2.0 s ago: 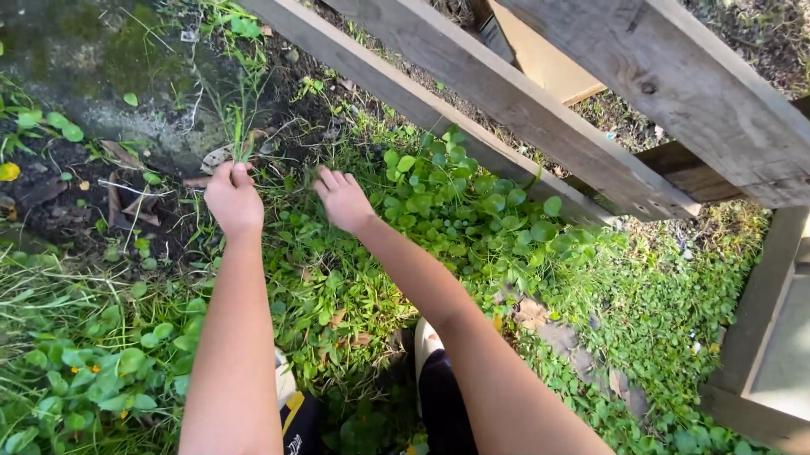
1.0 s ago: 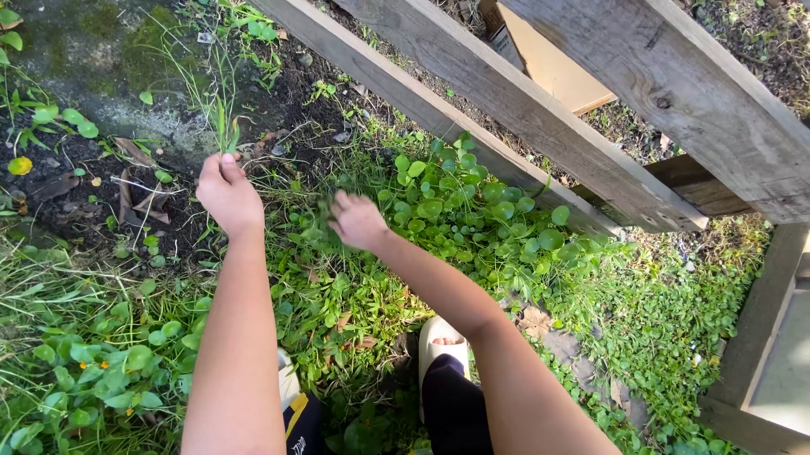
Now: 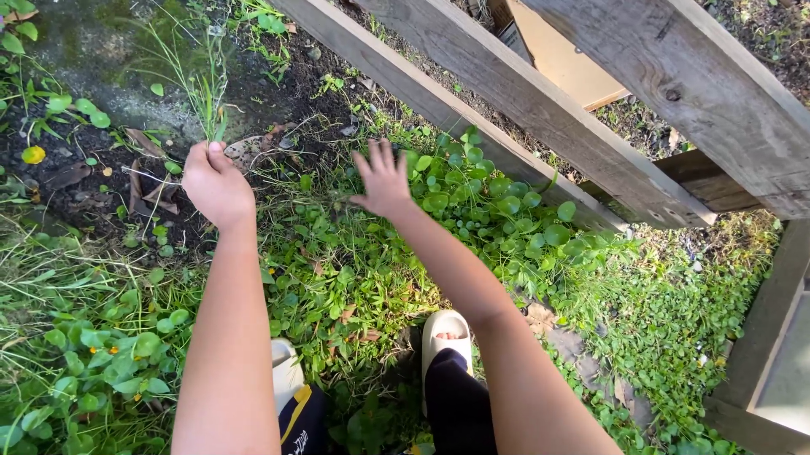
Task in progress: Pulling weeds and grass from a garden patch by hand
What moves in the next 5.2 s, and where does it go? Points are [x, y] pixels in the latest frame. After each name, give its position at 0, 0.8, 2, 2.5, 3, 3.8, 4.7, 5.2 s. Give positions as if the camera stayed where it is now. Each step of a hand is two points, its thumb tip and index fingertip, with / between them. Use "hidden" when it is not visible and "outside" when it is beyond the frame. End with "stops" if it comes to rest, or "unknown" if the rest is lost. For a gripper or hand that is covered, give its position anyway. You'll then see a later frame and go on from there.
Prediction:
bunch of long grass blades: [210, 106] [298, 119] [3, 199] hidden hidden hidden hidden hidden
left hand: [213, 146]/[224, 148] [294, 153]/[307, 151] [37, 233]/[28, 226] [188, 178]/[155, 170] [256, 193]/[244, 186] [283, 199]/[279, 194] [264, 193]/[260, 190] [270, 193]/[266, 188]
right hand: [349, 199]/[354, 153] [360, 198]/[353, 174] [286, 226]/[270, 219] [329, 221]/[323, 209] [330, 227]/[329, 228] [341, 190]/[346, 188] [322, 211]/[321, 208] [319, 225]/[317, 225]

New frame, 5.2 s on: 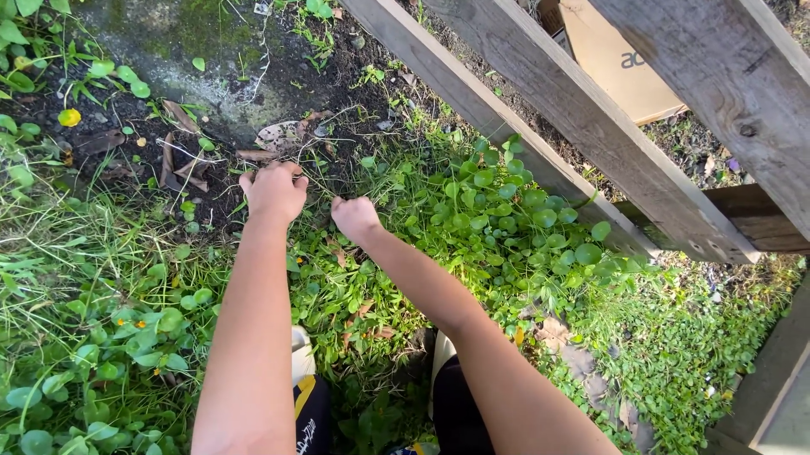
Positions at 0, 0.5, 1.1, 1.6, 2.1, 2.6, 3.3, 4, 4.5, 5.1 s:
left hand: [306, 180]/[301, 175] [304, 188]/[301, 181] [307, 176]/[307, 173] [279, 179]/[264, 168] [304, 181]/[290, 169] [315, 185]/[305, 177] [310, 179]/[312, 170] [299, 176]/[295, 170] [294, 178]/[292, 172] [348, 187]/[346, 174]
right hand: [348, 216]/[345, 216] [359, 222]/[356, 223] [354, 159]/[352, 154] [344, 231]/[314, 208] [355, 201]/[362, 191] [370, 207]/[369, 205] [361, 197]/[352, 192] [331, 201]/[328, 199] [340, 214]/[339, 209] [370, 228]/[375, 215]

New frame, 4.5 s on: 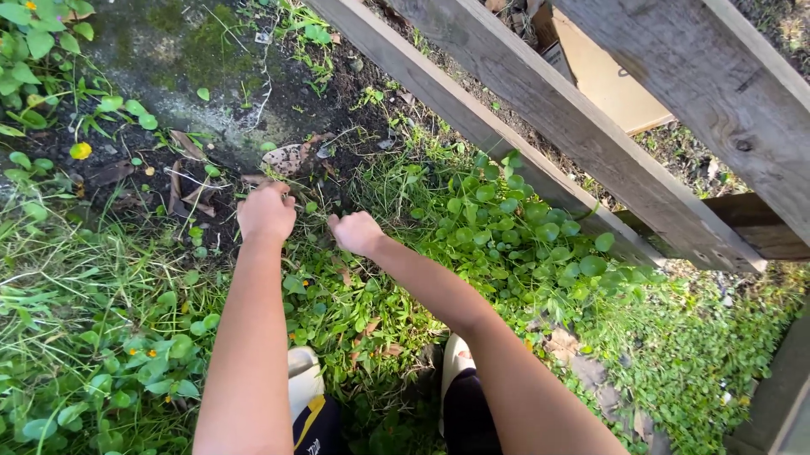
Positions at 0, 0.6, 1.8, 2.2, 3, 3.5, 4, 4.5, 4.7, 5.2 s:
left hand: [293, 202]/[291, 195] [346, 208]/[344, 195] [421, 229]/[416, 215] [416, 200]/[412, 200] [406, 202]/[403, 202] [406, 199]/[402, 196] [394, 200]/[391, 195] [396, 203]/[395, 185] [408, 220]/[411, 205] [405, 207]/[409, 206]
right hand: [340, 235]/[339, 229] [370, 249]/[374, 235] [432, 207]/[426, 192] [455, 180]/[457, 175] [459, 192]/[457, 191] [450, 201]/[449, 205] [430, 224]/[426, 222] [414, 269]/[409, 249] [409, 265]/[406, 252] [426, 178]/[423, 157]

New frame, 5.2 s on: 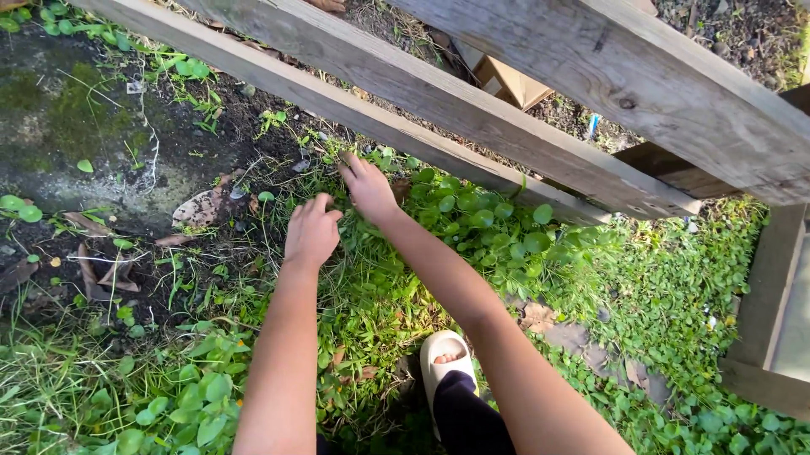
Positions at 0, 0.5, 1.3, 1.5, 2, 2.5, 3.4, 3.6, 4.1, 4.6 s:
small brown dry leaf: [400, 191] [400, 191] [400, 191] [400, 191] hidden hidden [364, 245] [362, 236] [381, 246] [404, 258]
left hand: [334, 223]/[339, 221] [326, 218]/[331, 215] [335, 230]/[335, 215] [340, 232]/[336, 215] [333, 234]/[342, 220] [339, 234]/[343, 221] [334, 217]/[335, 208] [338, 234]/[336, 221] [319, 268]/[333, 257] [308, 251]/[315, 245]
right hand: [350, 186]/[339, 166] [365, 176]/[365, 175] [383, 218]/[382, 217] [358, 267]/[356, 268] [393, 192]/[374, 168] [405, 192]/[407, 194] [363, 267]/[365, 272] [358, 259]/[356, 259] [333, 231]/[327, 205] [353, 259]/[337, 232]

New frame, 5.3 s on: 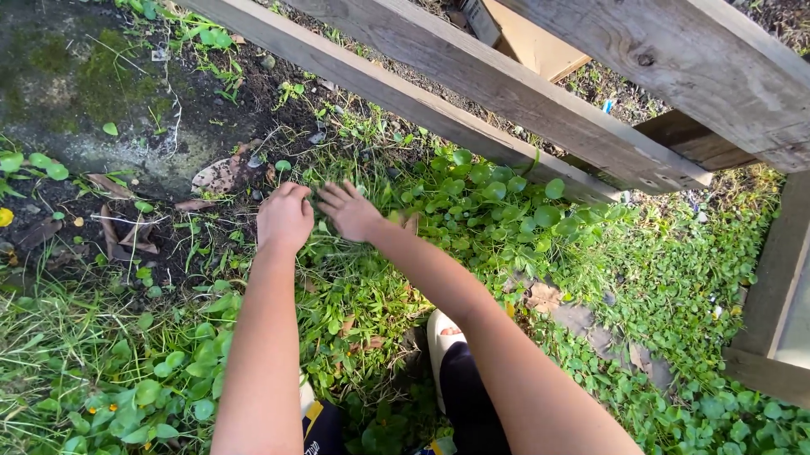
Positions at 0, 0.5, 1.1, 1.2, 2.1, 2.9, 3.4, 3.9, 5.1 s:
left hand: [306, 206]/[310, 198] [305, 206]/[308, 199] [306, 207]/[310, 202] [305, 207]/[310, 203] [320, 201]/[322, 194] [314, 201]/[320, 196] [323, 201]/[323, 191] stops
right hand: [333, 219]/[317, 206] [353, 146]/[353, 142] [354, 171]/[354, 169] [360, 179]/[360, 181] [341, 169]/[348, 160] [359, 181]/[359, 180] [354, 215]/[347, 214] [355, 178]/[367, 178] [377, 176]/[380, 179]

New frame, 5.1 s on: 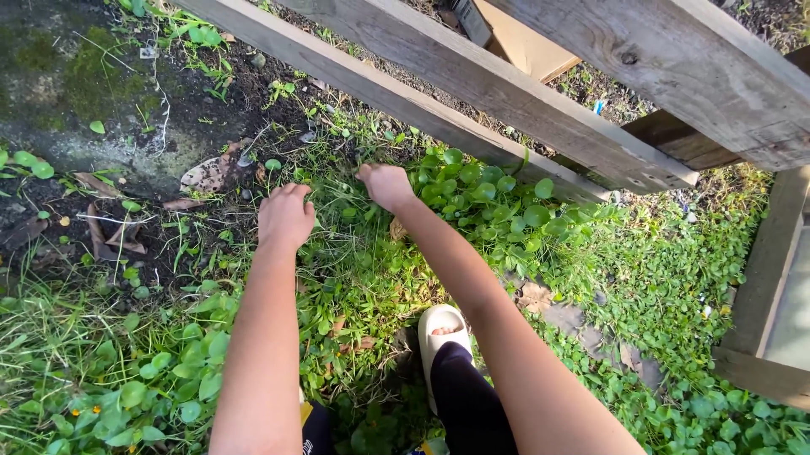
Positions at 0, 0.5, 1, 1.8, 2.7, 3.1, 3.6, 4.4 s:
left hand: [311, 207]/[310, 196] [316, 204]/[316, 194] [311, 204]/[309, 193] [301, 208]/[299, 195] [314, 185]/[309, 184] [334, 184]/[327, 198] [322, 190]/[323, 193] [338, 189]/[326, 193]
right hand: [366, 179]/[370, 182] [350, 154]/[346, 171] [396, 164]/[405, 167] [323, 230]/[326, 213] [348, 227]/[345, 212] [354, 233]/[343, 212] stops

